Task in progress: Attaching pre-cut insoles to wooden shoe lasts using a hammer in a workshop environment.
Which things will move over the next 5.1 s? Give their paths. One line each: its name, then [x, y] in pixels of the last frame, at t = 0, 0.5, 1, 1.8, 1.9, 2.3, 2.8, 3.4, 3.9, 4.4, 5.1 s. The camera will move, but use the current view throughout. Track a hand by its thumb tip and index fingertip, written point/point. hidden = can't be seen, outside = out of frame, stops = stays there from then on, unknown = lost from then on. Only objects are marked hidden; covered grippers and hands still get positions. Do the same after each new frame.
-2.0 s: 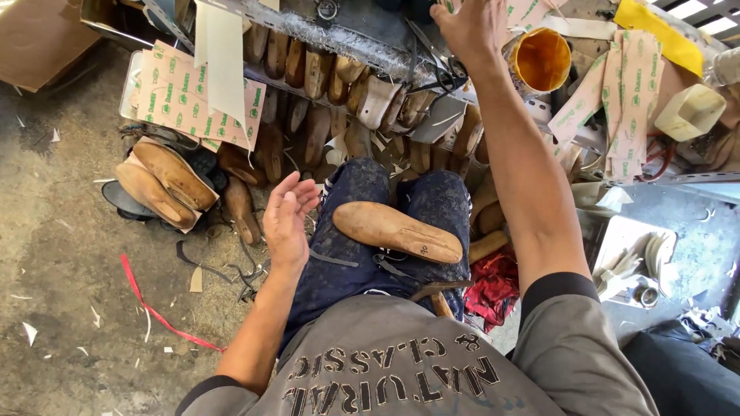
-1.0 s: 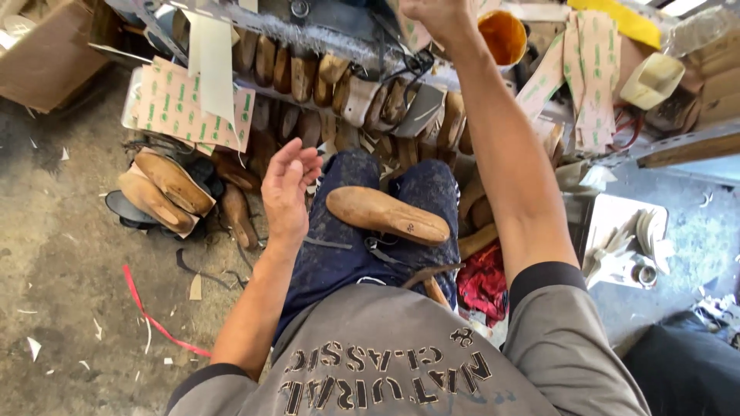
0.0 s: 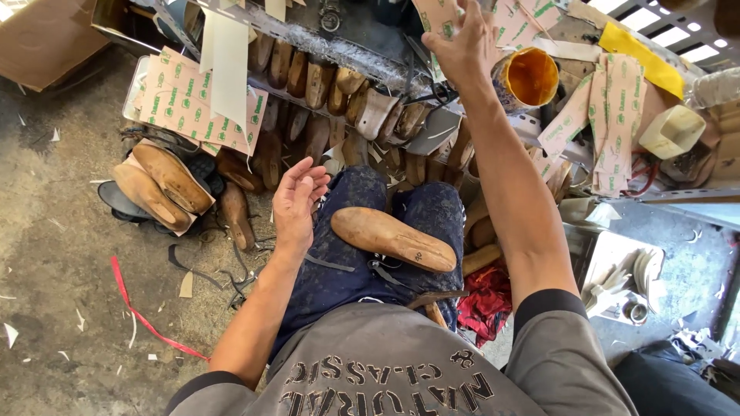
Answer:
wooden shoe last marked 40: [393, 239] [393, 239] [393, 239] [393, 239] [393, 239] [399, 226] [374, 229] [357, 234] [338, 214] [388, 220] [387, 223]
pink insole with green print: [439, 21] [439, 24] [281, 41] [313, 107] [295, 125] [288, 200] [318, 240] [296, 221] [284, 208] [261, 183] outside
left hand: [308, 178]/[311, 160] [337, 116]/[342, 97] [290, 66]/[286, 61] [321, 94]/[312, 48] [304, 119]/[303, 68] [268, 208]/[298, 128] [369, 314]/[394, 228] [340, 274]/[386, 215] [308, 220]/[354, 189] [239, 168]/[243, 141] outside
right hand: [426, 38]/outside [443, 25]/outside [424, 59]/[462, 4] [358, 215]/[381, 133] [397, 228]/[404, 167] [414, 279]/[410, 233] [373, 321]/[417, 272] [433, 344]/[417, 268] [424, 302]/[402, 263] [415, 269]/[414, 227] [442, 49]/outside

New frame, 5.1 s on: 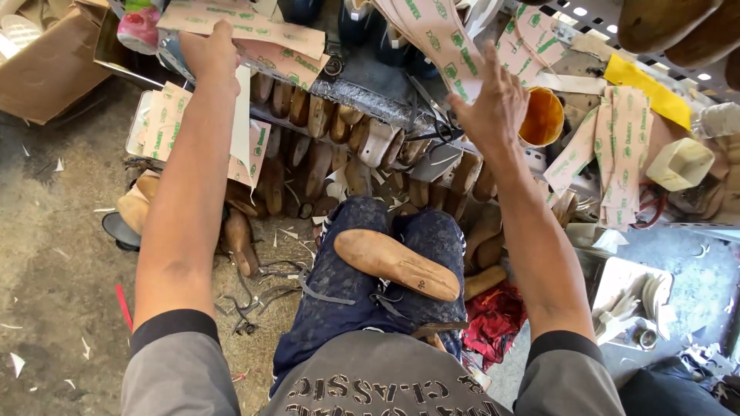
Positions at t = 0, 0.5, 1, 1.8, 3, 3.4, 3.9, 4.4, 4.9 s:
wooden shoe last marked 40: [397, 265] [397, 265] [397, 265] [397, 265] [396, 287] [373, 285] [350, 262] [355, 280] [392, 296]
pink insole with green print: [245, 25] [260, 34] stops
pink insole with green print and plain back: [437, 40] [437, 40] [434, 40] [315, 164] [349, 335] [313, 303] [299, 270] [313, 301] [345, 322]
left hand: [221, 26]/[195, 28] [217, 30]/[158, 22] [240, 155]/[197, 130] [310, 164]/[300, 117] outside/[444, 342] [367, 394]/[415, 317] [327, 309]/[376, 275] [354, 392]/[401, 307] [390, 413]/[433, 316]
right hand: [449, 95]/[494, 40] outside/[495, 9] [459, 56]/[489, 13] [361, 268]/[380, 184] [391, 408]/[441, 371] outside/[428, 359] [433, 385]/[412, 362] outside/[414, 366] outside/[437, 358]

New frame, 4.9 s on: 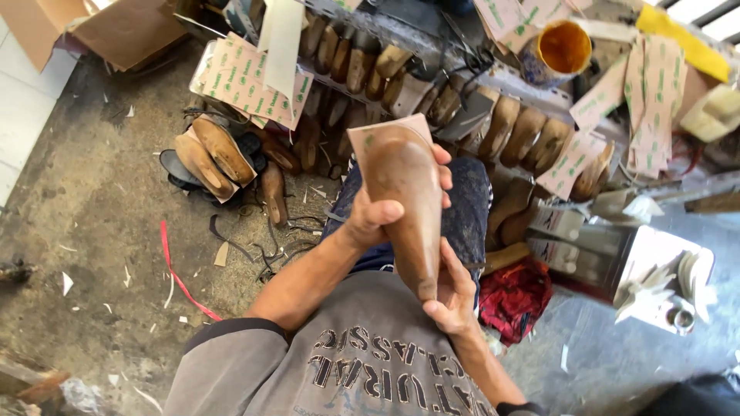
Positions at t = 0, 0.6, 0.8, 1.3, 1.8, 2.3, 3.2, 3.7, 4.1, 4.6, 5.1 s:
wooden shoe last marked 40: [408, 208] [398, 182] [386, 176] [385, 172] [389, 180] [413, 206] [403, 178] hidden hidden hidden hidden
pink insole with green print and plain back: [363, 143] [349, 128] [338, 127] [337, 117] [353, 109] [370, 139] [395, 98] [430, 178] [443, 184] stops
left hand: [396, 215]/[443, 150] [373, 137]/[406, 128] [360, 131]/[391, 124] [359, 127]/[394, 118] [379, 164]/[422, 120] [406, 202]/[447, 147] [408, 180]/[445, 163] [423, 185]/[462, 171] [432, 193]/[478, 178] [436, 180]/[481, 174] [432, 178]/[478, 175]
right hand: [425, 308]/[447, 243] [446, 266]/[439, 217] [425, 252]/[430, 214] [426, 253]/[432, 218] [405, 282]/[437, 224] [420, 298]/[448, 237] [419, 255]/[434, 205] [705, 263]/[706, 261] outside/[725, 137] [721, 147]/[723, 149] outside

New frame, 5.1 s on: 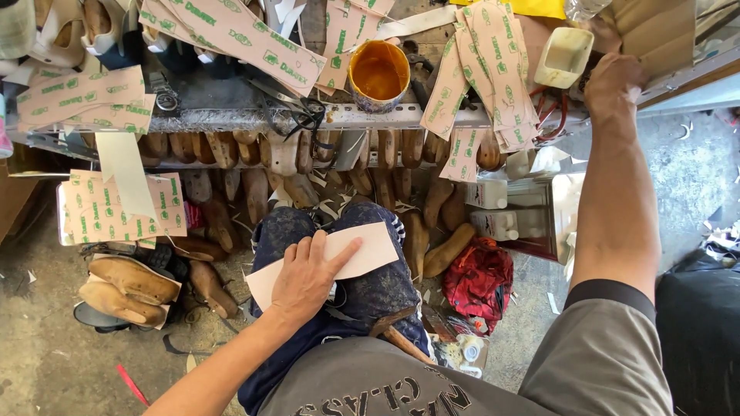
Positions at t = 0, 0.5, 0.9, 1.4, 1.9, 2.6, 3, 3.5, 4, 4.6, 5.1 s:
cobbler's hammer with wooden handle: [397, 334] [397, 334] [397, 334] [397, 334] [397, 334] [397, 334] [397, 333] [416, 263] [415, 255] [412, 319] [412, 319]
left hand: [318, 258]/[358, 239] [320, 258]/[359, 238] [329, 258]/[349, 234] [325, 260]/[336, 233] [322, 262]/[344, 240] [320, 259]/[347, 240] [319, 260]/[344, 240] [323, 260]/[350, 241] [323, 259]/[348, 240] [323, 269]/[332, 244] [287, 272]/[278, 254]
right hand: [606, 76]/[618, 78] [614, 63]/[616, 73] [363, 251]/[365, 254] [348, 263]/[352, 264] [360, 256]/[361, 257] [363, 249]/[368, 249] [390, 359]/[409, 349] [393, 280]/[396, 267] [387, 277]/[385, 272] [597, 111]/[582, 115] [606, 75]/[600, 68]

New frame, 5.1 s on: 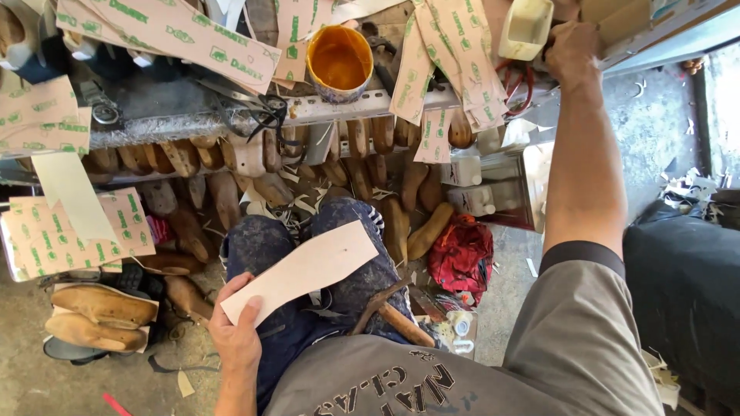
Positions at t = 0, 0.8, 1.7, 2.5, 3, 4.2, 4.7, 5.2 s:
wooden shoe last marked 40: hidden hidden hidden hidden hidden hidden [271, 357] [277, 290]
pink insole with green print and plain back: [303, 270] [309, 269] [306, 292] [292, 297] [301, 291] [304, 292] [292, 297] [271, 258]
cobbler's hammer with wooden handle: [393, 315] [393, 315] [393, 315] [392, 320] [372, 309] [344, 276] [357, 284] [397, 310]
left hand: [256, 297]/[244, 278] [264, 296]/[255, 280] [250, 323]/[254, 302] [247, 325]/[245, 303] [247, 324]/[252, 302] [240, 325]/[249, 302] [232, 326]/[200, 303] [260, 259]/[260, 259]
right hand: [558, 51]/[551, 44] [578, 24]/[573, 33] [278, 304]/[283, 293] [362, 333]/[391, 329] [326, 360]/[325, 341] [318, 318]/[307, 311] [334, 326]/[332, 321] [386, 339]/[401, 355]

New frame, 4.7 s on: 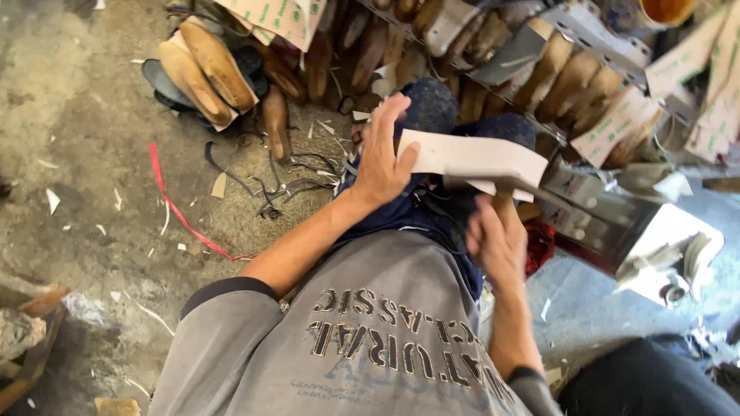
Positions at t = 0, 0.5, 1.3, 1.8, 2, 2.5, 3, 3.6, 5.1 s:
wooden shoe last marked 40: [468, 183] [479, 140] [239, 170] [242, 154] stops
pink insole with green print and plain back: [472, 158] [480, 113] [285, 184] [209, 144] [209, 144] [209, 144] hidden hidden hidden
cobbler's hammer with wooden handle: [506, 194] [487, 245] [505, 245] [480, 257] [473, 265] stops
left hand: [416, 142]/[410, 101] [458, 110]/[489, 102] [260, 168]/[242, 184] [311, 185]/[308, 172] [306, 179]/[304, 166] [404, 151]/[400, 115] [398, 139]/[378, 94] [394, 141]/[371, 93] [362, 152]/[346, 106]
right hand: [491, 207]/[481, 204] [477, 257]/[475, 279] [490, 257]/[491, 281] [476, 269]/[492, 285] [546, 223]/[560, 233] [550, 53]/[564, 44] [496, 234]/[495, 236] [457, 192]/[455, 192] [476, 218]/[476, 217]

